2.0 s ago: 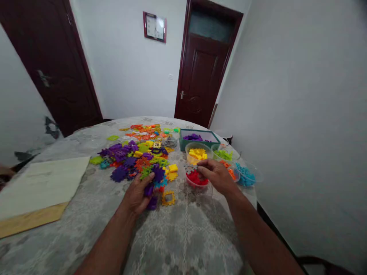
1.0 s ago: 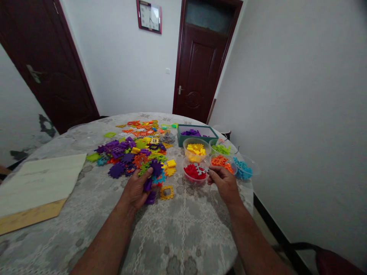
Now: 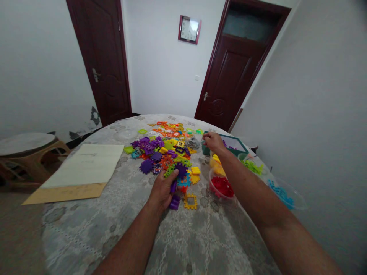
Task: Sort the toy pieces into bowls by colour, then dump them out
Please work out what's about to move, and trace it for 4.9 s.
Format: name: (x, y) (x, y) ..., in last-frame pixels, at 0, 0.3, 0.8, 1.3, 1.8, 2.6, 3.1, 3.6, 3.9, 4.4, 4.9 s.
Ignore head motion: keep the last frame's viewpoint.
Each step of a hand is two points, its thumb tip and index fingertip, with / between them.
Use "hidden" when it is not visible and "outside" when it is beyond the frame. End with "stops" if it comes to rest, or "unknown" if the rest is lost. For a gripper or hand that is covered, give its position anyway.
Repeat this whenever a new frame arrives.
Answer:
dark purple gear piece: (181, 170) (183, 172) (185, 167) (189, 168) (207, 165) hidden hidden hidden hidden hidden hidden
blue square lattice piece: (184, 181) (185, 181) (187, 179) (188, 181) (185, 179) (186, 181) (200, 182) (287, 185) hidden hidden hidden
lime green gear piece: hidden hidden hidden (179, 166) (181, 165) (182, 166) (185, 166) (190, 167) (193, 168) (195, 177) (204, 180)
dark orange square lattice piece: hidden hidden hidden hidden (170, 162) (171, 163) (173, 162) (178, 162) (181, 163) (184, 167) (186, 169)
left hand: (180, 169)/(174, 167) (182, 170)/(176, 167) (186, 174)/(179, 168) (186, 175)/(179, 168) (183, 173)/(175, 169) (186, 175)/(178, 170) (185, 173)/(177, 170) (190, 177)/(180, 172) (192, 178)/(183, 173) (195, 183)/(189, 175) (195, 182)/(191, 176)
right hand: (203, 138)/(201, 137) (188, 167)/(187, 165) (190, 167)/(189, 166) (193, 168)/(192, 168) (208, 163)/(207, 162) (189, 183)/(187, 174) (201, 182)/(197, 174) (294, 184)/(288, 177) (303, 192)/(291, 180) (220, 187)/(215, 178) (209, 182)/(206, 179)

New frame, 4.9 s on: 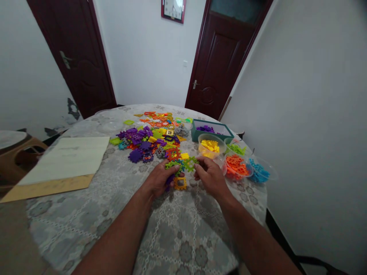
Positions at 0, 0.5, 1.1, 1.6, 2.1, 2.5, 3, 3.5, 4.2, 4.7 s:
lime green gear piece: (190, 163) (202, 172) hidden hidden hidden hidden hidden hidden hidden hidden
dark orange square lattice piece: (173, 155) (170, 153) (173, 155) (183, 160) (198, 159) (238, 156) (234, 161) hidden hidden hidden
blue square frame piece: hidden (177, 163) (179, 167) (186, 173) (182, 169) (181, 165) (182, 167) (182, 167) (182, 167) (187, 170)
lime green spoked piece: hidden (169, 164) (171, 166) (177, 171) (173, 167) (174, 165) (174, 166) (175, 166) (174, 165) (179, 170)
left hand: (182, 166)/(179, 161) (178, 163)/(174, 161) (182, 166)/(178, 162) (187, 173)/(186, 169) (183, 167)/(180, 164) (181, 164)/(176, 160) (182, 165)/(177, 160) (183, 165)/(177, 159) (182, 165)/(178, 160) (183, 167)/(183, 164)
right hand: (195, 165)/(193, 163) (205, 167)/(200, 165) (242, 141)/(240, 138) (188, 162)/(185, 162) (200, 161)/(198, 154) (243, 154)/(243, 150) (241, 159)/(236, 156) (250, 162)/(245, 160) (242, 158)/(238, 155) (192, 171)/(189, 165)

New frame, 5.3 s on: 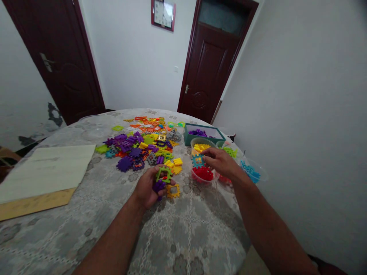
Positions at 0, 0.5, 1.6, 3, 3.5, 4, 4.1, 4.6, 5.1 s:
blue square frame piece: (198, 161) (229, 150) (253, 164) hidden hidden hidden hidden hidden hidden
lime green spoked piece: (164, 174) (168, 173) (169, 175) (179, 174) (233, 143) hidden hidden hidden hidden
lime green frame piece: hidden hidden hidden (172, 185) (170, 177) (173, 178) (173, 178) (195, 168) (224, 148)
small purple block: (159, 186) (159, 185) (161, 184) (163, 189) (164, 188) (166, 187) (165, 189) (165, 186) (167, 175)
left hand: (163, 169)/(165, 168) (166, 167)/(164, 167) (169, 168)/(168, 169) (172, 171)/(173, 172) (174, 174)/(171, 171) (175, 174)/(172, 175) (175, 173)/(173, 176) (172, 176)/(175, 172) (173, 179)/(172, 165)
right hand: (204, 159)/(200, 157) (235, 147)/(232, 145) (261, 163)/(257, 159) (184, 176)/(182, 172) (239, 145)/(235, 142) (216, 161)/(211, 157) (200, 172)/(196, 167) (201, 168)/(196, 161) (229, 147)/(224, 141)

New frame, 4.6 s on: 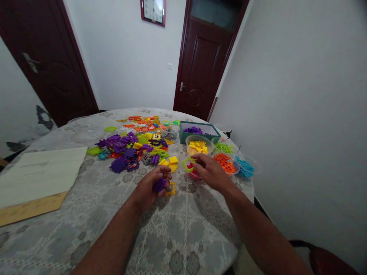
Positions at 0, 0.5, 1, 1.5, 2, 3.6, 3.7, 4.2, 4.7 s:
lime green frame piece: (189, 165) (219, 144) hidden hidden hidden hidden hidden hidden hidden
small purple block: (159, 185) (161, 173) (166, 175) (184, 156) hidden hidden hidden hidden hidden
purple ribbed block: hidden hidden hidden (152, 195) (152, 195) (155, 169) (155, 169) stops
left hand: (166, 175)/(169, 171) (167, 177)/(167, 164) (166, 169)/(167, 161) (150, 162)/(150, 158) (132, 164)/(132, 161) (155, 173)/(156, 163) (156, 173)/(157, 163) (162, 172)/(159, 162) (160, 170)/(158, 161)
right hand: (196, 165)/(190, 159) (223, 143)/(219, 137) (171, 179)/(167, 171) (187, 154)/(184, 155) (170, 185)/(170, 164) (158, 174)/(159, 167) (159, 175)/(158, 169) stops

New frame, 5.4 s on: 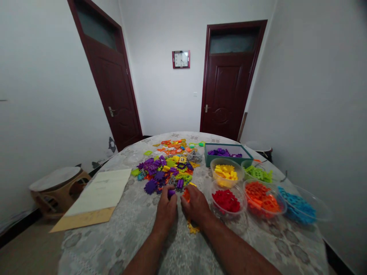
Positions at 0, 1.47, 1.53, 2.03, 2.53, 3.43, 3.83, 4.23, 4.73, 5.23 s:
yellow square frame piece: (193, 227) (182, 204) (181, 207) hidden hidden hidden hidden hidden hidden hidden
small orange block: hidden hidden hidden hidden hidden hidden hidden (212, 205) (247, 197) hidden
orange lattice gear piece: (186, 196) (195, 195) (195, 196) (186, 202) (189, 200) (185, 198) (176, 183) (174, 188) (172, 185) (184, 195)
yellow gear piece: hidden (194, 204) (193, 205) (184, 207) (185, 203) (181, 203) (172, 189) (169, 195) (166, 192) (178, 201)
right hand: (184, 197)/(184, 189) (191, 185)/(193, 183) (190, 185)/(193, 183) (182, 196)/(180, 192) (187, 189)/(187, 188) (188, 185)/(186, 185) (182, 186)/(189, 197) (214, 201)/(205, 194) (245, 204)/(243, 189) (276, 197)/(269, 187)

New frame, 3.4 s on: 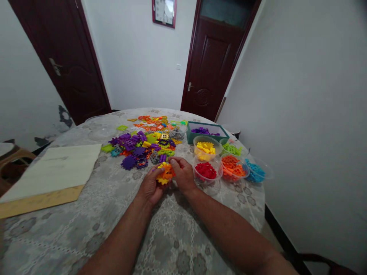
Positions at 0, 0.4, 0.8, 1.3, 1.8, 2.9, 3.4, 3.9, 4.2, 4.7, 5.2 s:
small orange block: hidden hidden (196, 175) (224, 167) hidden hidden hidden hidden hidden hidden hidden
orange lattice gear piece: (168, 172) (159, 158) (156, 164) (154, 160) (166, 170) (208, 169) (232, 164) hidden hidden hidden hidden
yellow ribbed block: hidden hidden hidden hidden hidden (167, 170) (168, 168) (169, 172) (172, 177) (201, 145) hidden
yellow gear piece: (163, 177) (154, 164) (152, 170) (147, 167) (160, 175) (162, 180) (162, 179) (163, 182) (164, 186) (163, 179) (164, 177)
left hand: (166, 169)/(163, 164) (158, 158)/(156, 152) (154, 162)/(152, 157) (150, 160)/(147, 155) (164, 168)/(162, 162) (167, 170)/(166, 163) (167, 169)/(166, 165) (169, 170)/(167, 168) (172, 173)/(173, 172) (166, 163)/(169, 168) (164, 162)/(168, 168)
right hand: (172, 160)/(170, 160) (166, 161)/(172, 171) (198, 172)/(189, 167) (223, 172)/(221, 162) (245, 166)/(240, 159) (216, 170)/(215, 163) (245, 168)/(240, 164) (227, 169)/(222, 163) (175, 185)/(172, 170) (203, 150)/(202, 141) (169, 187)/(166, 174)

